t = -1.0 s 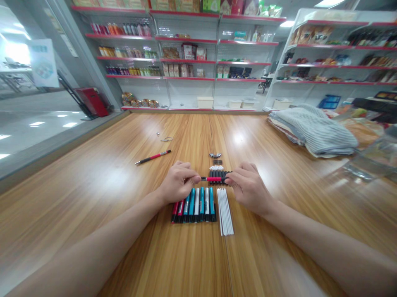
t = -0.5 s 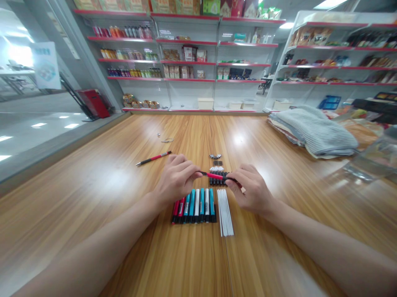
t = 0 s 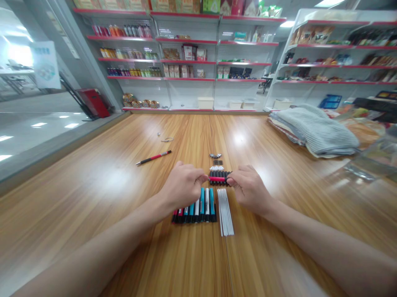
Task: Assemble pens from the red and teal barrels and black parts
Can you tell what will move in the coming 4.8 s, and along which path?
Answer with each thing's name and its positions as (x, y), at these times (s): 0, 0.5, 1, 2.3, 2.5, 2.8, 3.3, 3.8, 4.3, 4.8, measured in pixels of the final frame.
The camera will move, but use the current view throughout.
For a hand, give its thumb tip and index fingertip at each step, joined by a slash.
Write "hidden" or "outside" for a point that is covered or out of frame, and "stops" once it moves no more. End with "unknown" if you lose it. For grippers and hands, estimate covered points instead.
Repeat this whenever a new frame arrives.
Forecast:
red pen barrel: (216, 179) (205, 174) (201, 181) hidden hidden hidden hidden hidden hidden (188, 166)
silver pen tip: (236, 187) (229, 185) (222, 183) hidden hidden hidden (222, 184) (230, 176) (236, 169) (241, 164)
black pen grip: (225, 177) (219, 176) (217, 182) (218, 183) (218, 183) (217, 184) (216, 184) (216, 185) (213, 182) (195, 162)
left hand: (205, 176)/(197, 187) (197, 170)/(193, 179) (213, 184)/(209, 182) (213, 185)/(212, 185) (213, 186)/(213, 185) (214, 187)/(213, 182) (215, 189)/(213, 181) (215, 188)/(210, 185) (211, 184)/(206, 186) (193, 165)/(190, 171)
right hand: (230, 180)/(231, 186) (228, 178)/(231, 182) (225, 181)/(230, 186) (226, 183)/(231, 191) (225, 183)/(230, 190) (225, 185)/(227, 188) (224, 186)/(226, 188) (224, 186)/(226, 189) (225, 185)/(227, 188) (241, 161)/(241, 162)

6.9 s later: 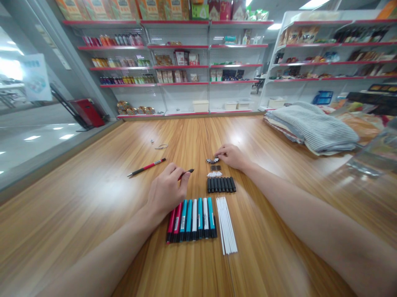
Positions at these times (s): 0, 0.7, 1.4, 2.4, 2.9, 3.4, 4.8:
black pen grip: (190, 171) (190, 171) (191, 171) (190, 171) (191, 172) (191, 172) (208, 185)
left hand: (189, 174)/(186, 179) (189, 174)/(186, 179) (189, 174)/(186, 179) (189, 174)/(186, 179) (188, 175)/(186, 179) (188, 175)/(186, 180) (203, 192)/(204, 187)
right hand: (219, 155)/(215, 156) (221, 155)/(213, 156) (222, 155)/(214, 157) (221, 157)/(215, 157) (222, 155)/(214, 148) (219, 161)/(207, 149) (213, 189)/(216, 186)

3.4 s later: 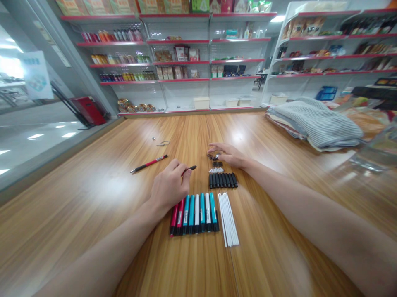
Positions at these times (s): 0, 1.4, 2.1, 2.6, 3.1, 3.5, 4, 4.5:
black pen grip: (193, 167) (210, 180) (210, 179) (208, 179) (208, 179) (209, 178) (208, 178) (212, 176)
left hand: (190, 171)/(188, 175) (205, 188)/(206, 183) (203, 187)/(206, 182) (204, 186)/(203, 184) (204, 185)/(202, 184) (203, 185)/(202, 183) (203, 185)/(203, 183) (202, 183)/(198, 184)
right hand: (220, 158)/(208, 146) (215, 184)/(217, 181) (214, 182)/(215, 179) (215, 180)/(218, 182) (214, 180)/(213, 176) (214, 181)/(211, 175) (214, 181)/(212, 178) (216, 179)/(209, 175)

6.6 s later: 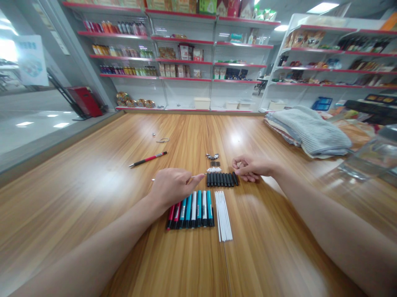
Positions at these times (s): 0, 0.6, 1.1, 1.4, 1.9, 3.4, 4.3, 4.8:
small pen spring: hidden hidden (214, 170) (224, 160) (221, 162) hidden hidden hidden
white pen refill: (203, 175) (204, 175) (206, 177) (206, 176) (206, 176) (202, 174) (239, 223) (243, 227)
left hand: (201, 179)/(183, 186) (201, 179)/(183, 187) (202, 180)/(187, 186) (201, 179)/(185, 186) (201, 179)/(185, 186) (197, 177)/(189, 183) (193, 174)/(185, 182) (192, 173)/(185, 181)
right hand: (237, 175)/(236, 171) (230, 163)/(231, 159) (219, 167)/(216, 168) (227, 159)/(225, 158) (224, 162)/(223, 162) (214, 176)/(209, 172) (245, 201)/(257, 200) (243, 214)/(259, 212)

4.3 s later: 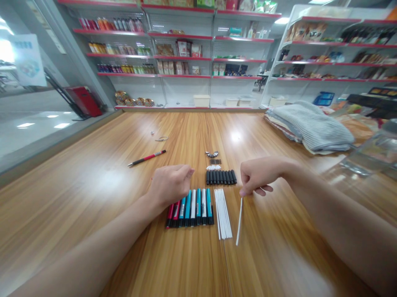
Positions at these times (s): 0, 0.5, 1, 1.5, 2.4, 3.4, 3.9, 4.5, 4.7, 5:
red pen barrel: hidden hidden hidden hidden hidden (172, 172) (192, 166) (203, 165) stops
white pen refill: (239, 220) (243, 224) (239, 219) (239, 216) (233, 213) (230, 213) stops
left hand: (192, 172)/(184, 180) (191, 172)/(184, 180) (192, 172)/(184, 180) (191, 172)/(184, 180) (191, 172)/(183, 180) (174, 152)/(182, 158) (187, 156)/(192, 161) (198, 167)/(199, 170) (199, 169)/(201, 170) (197, 168)/(199, 167)
right hand: (244, 199)/(257, 198) (243, 212)/(259, 210) (243, 212)/(257, 210) (249, 211)/(260, 211) (233, 212)/(244, 212) (210, 185)/(208, 177) (205, 182)/(196, 175) (217, 161)/(215, 160) (217, 162)/(214, 158) (214, 166)/(211, 160)

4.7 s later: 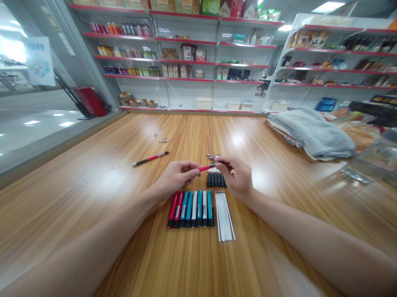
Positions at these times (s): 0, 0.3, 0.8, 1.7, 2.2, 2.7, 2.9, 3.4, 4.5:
red pen barrel: (205, 167) (204, 167) (189, 161) (167, 212) stops
red pen with black grip: (151, 158) (151, 158) (151, 158) (151, 158) (158, 156) (177, 158) (187, 159) (205, 158) (195, 166)
left hand: (201, 171)/(203, 172) (200, 170)/(201, 169) (184, 160)/(182, 167) (177, 197)/(174, 193) (163, 164)/(160, 163) unknown
right hand: (218, 165)/(216, 161) (216, 169)/(213, 163) (227, 161)/(224, 155) (232, 156)/(229, 154) (236, 154)/(233, 152) (234, 155)/(231, 152) (216, 170)/(215, 154) (216, 168)/(214, 164) (217, 165)/(214, 167)

